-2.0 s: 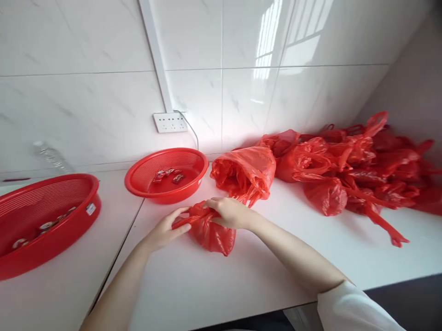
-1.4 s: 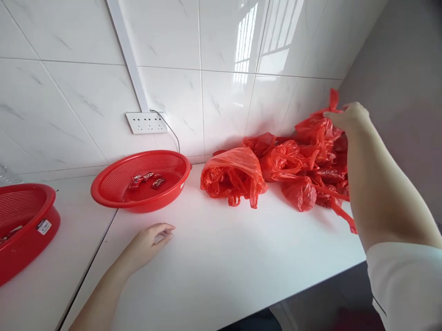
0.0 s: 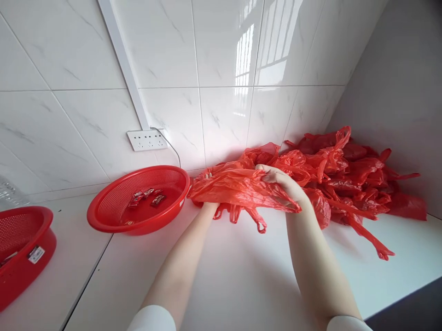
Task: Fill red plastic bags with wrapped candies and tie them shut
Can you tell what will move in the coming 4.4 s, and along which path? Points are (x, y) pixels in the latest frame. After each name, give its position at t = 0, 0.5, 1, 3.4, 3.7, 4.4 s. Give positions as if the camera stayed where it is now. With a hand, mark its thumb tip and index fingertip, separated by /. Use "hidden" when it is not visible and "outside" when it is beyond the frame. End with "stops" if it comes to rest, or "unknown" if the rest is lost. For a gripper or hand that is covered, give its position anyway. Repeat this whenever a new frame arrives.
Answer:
red plastic bag: (238, 189) (215, 207) (205, 256) (184, 274) (185, 269) (179, 269)
right hand: (261, 181)/(263, 179) (237, 187)/(242, 188) (196, 234)/(202, 222) (226, 269)/(221, 271) (211, 271)/(213, 265) (213, 273)/(192, 237)

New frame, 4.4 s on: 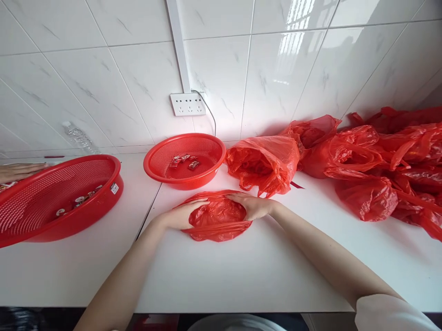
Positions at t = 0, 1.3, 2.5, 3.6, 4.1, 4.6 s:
red plastic bag: (217, 216) (206, 215) (207, 210) (207, 210) (207, 210) (205, 204)
red plastic colander basket: (185, 160) (204, 142) (253, 68) outside (36, 234) (36, 234)
batch of wrapped candies: (184, 162) (204, 177) (212, 206) (212, 206) (212, 206) (208, 198)
left hand: (205, 227)/(214, 204) (189, 195)/(190, 196) (165, 186)/(162, 180) (173, 191)/(144, 175) (156, 191)/(143, 190) (165, 182)/(164, 193)
right hand: (244, 226)/(225, 196) (254, 155)/(249, 154) (303, 134)/(304, 136) (84, 241)/(97, 238) (111, 233)/(115, 230) (240, 181)/(243, 186)

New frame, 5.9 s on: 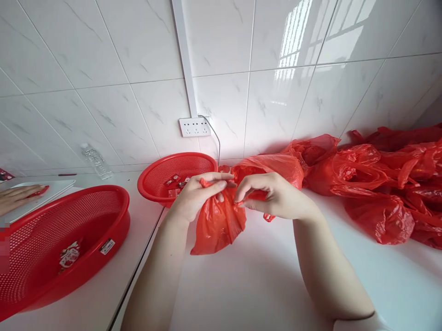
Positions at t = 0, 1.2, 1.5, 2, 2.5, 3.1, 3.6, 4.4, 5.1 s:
red plastic bag: (218, 219) (232, 210) (234, 224) (232, 226) (233, 226) (340, 156) hidden hidden hidden
left hand: (227, 183)/(233, 180) (196, 200)/(192, 211) (200, 215)/(198, 219) (229, 231)/(226, 219) (225, 229)/(215, 239) (219, 221)/(222, 220) (223, 228)/(227, 229) (260, 194)/(262, 185) (241, 194)/(235, 174)
right hand: (245, 208)/(242, 205) (272, 182)/(265, 182) (275, 198)/(268, 194) (236, 228)/(226, 213) (237, 223)/(230, 219) (357, 140)/(360, 145) (267, 191)/(260, 187) (262, 186)/(259, 183) (286, 159)/(281, 165)

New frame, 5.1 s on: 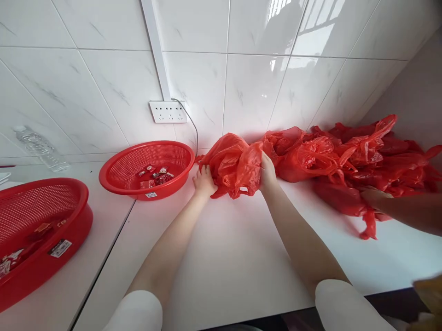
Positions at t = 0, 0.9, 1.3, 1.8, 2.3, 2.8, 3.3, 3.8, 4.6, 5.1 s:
red plastic bag: (245, 171) (187, 216) (179, 216) (192, 222) (203, 220) (200, 228) (202, 225) (193, 227) (184, 237) (186, 228)
red plastic colander basket: (147, 169) (147, 169) (147, 169) (147, 169) (147, 169) (147, 169) (147, 169) (147, 169) (146, 174) (168, 151)
bunch of empty red plastic bags: hidden (269, 259) (275, 143) (252, 146) stops
batch of wrapped candies: (155, 177) (155, 177) (155, 177) (155, 177) (155, 177) (155, 177) (155, 177) (155, 177) (154, 181) (178, 170)
left hand: (217, 185)/(211, 166) (156, 197)/(160, 197) (152, 205)/(162, 222) (168, 212)/(170, 218) (192, 251)/(197, 243) (183, 239)/(175, 246) (185, 230)/(187, 226) (179, 231)/(179, 226) (164, 220)/(166, 224) (155, 209)/(143, 220)
right hand: (255, 151)/(251, 157) (229, 194)/(221, 193) (326, 124)/(303, 122) (223, 176)/(222, 175) (215, 216)/(204, 214) (218, 203)/(212, 194) (219, 221)/(214, 220) (216, 221)/(208, 211) (181, 176)/(181, 176) (220, 166)/(219, 167)

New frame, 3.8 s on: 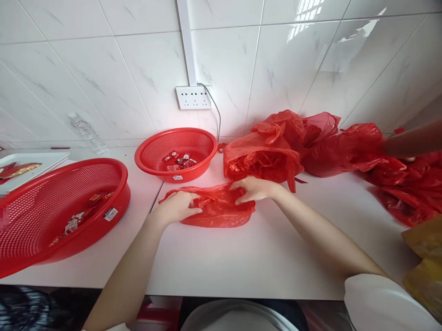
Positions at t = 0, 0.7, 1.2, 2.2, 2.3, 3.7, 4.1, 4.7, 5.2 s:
red plastic bag: (215, 206) (208, 213) (210, 206) (207, 200) (208, 201) (208, 201) (208, 201) (209, 201) (216, 168)
red plastic colander basket: (176, 154) (174, 153) (199, 129) (227, 67) (242, 65) outside (56, 199) stops
batch of wrapped candies: (180, 161) (178, 162) (203, 151) (205, 201) (205, 201) (205, 201) (205, 201) (207, 195) hidden
left hand: (204, 208)/(203, 204) (191, 197)/(192, 201) (181, 187)/(171, 196) (171, 181)/(172, 186) (168, 180)/(168, 185) unknown
right hand: (238, 203)/(230, 193) (204, 159)/(204, 158) (247, 148)/(245, 149) (283, 134)/(279, 128) (288, 130)/(284, 124) (85, 221)/(99, 218) (95, 229)/(98, 214) (252, 198)/(249, 199) (276, 120)/(279, 112)

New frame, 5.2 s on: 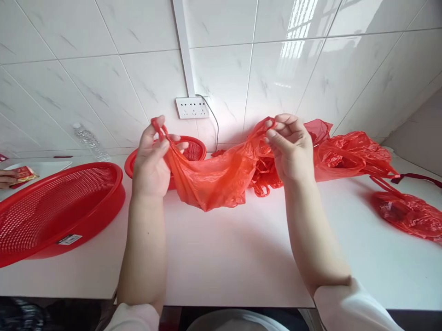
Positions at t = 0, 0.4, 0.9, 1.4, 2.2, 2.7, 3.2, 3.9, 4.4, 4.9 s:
red plastic bag: (213, 177) (219, 193) (217, 189) (222, 193) (235, 215) (265, 223) (429, 210) outside stops
left hand: (172, 141)/(169, 127) (226, 161)/(217, 180) (211, 151)/(220, 155) (208, 171)/(223, 168) (199, 207)/(193, 214) (199, 198)/(198, 203) (203, 203)/(202, 208) (204, 205)/(205, 207) (248, 186)/(240, 159) unknown
right hand: (267, 131)/(270, 124) (227, 163)/(221, 156) (237, 167)/(241, 168) (229, 160)/(215, 154) (273, 194)/(267, 199) (264, 214)/(253, 213) (438, 192)/outside (253, 170)/(247, 163) (263, 140)/(263, 144) (303, 124)/(303, 132)

